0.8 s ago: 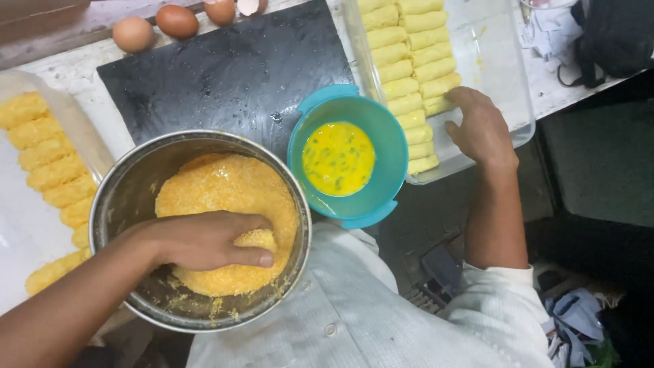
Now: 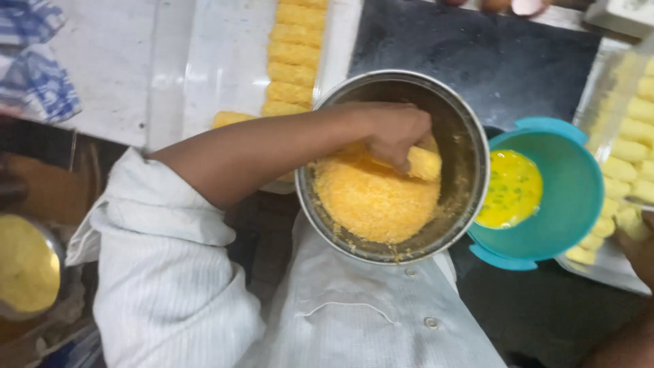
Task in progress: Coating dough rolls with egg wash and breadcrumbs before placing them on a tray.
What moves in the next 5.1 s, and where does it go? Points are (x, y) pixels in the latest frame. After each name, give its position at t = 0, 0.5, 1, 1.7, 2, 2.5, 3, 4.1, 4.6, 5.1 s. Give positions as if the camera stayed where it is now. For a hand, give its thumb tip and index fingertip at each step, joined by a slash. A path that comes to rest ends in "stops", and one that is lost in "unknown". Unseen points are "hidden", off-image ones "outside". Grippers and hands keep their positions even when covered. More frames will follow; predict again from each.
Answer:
breadcrumb-coated dough roll: (415, 162) (242, 92) (252, 108) (246, 102) stops
yellow dough roll: (634, 222) hidden hidden (503, 176) (501, 179) (505, 174) (493, 195) (504, 192) (497, 215) (580, 217)
left hand: (402, 169)/(412, 157) (234, 105)/(234, 93) (246, 114)/(258, 97) (401, 176)/(412, 158) (398, 161)/(399, 147) (396, 154)/(395, 141) (400, 153)/(399, 137) (401, 153)/(397, 140) (406, 150)/(401, 138) (401, 153)/(390, 144)

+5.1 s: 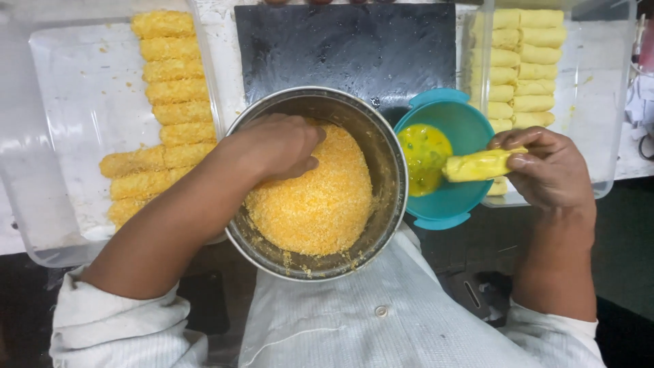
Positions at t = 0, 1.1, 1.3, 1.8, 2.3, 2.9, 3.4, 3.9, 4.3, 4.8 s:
yellow dough roll: (483, 165) (340, 177) (344, 169) (345, 179) (345, 191) (339, 150) (95, 135) (120, 150) (142, 130) (142, 130)
pale yellow dough roll: (533, 120) (533, 120) (533, 120) (533, 120) (533, 120) (522, 134) (525, 143) (528, 155) (434, 138) (429, 134)
left hand: (315, 164)/(303, 158) (318, 231)/(299, 178) (346, 236)/(322, 167) (324, 203)/(370, 150) (337, 219)/(349, 166) (318, 160)/(315, 161) (111, 151)/(93, 143) (126, 155)/(137, 118) (131, 138)/(134, 93) (328, 174)/(330, 161)
right hand: (505, 166)/(505, 150) (457, 170)/(453, 156) (456, 177)/(451, 159) (512, 157)/(513, 142) (539, 142)/(547, 108) (520, 148)/(522, 124) unknown

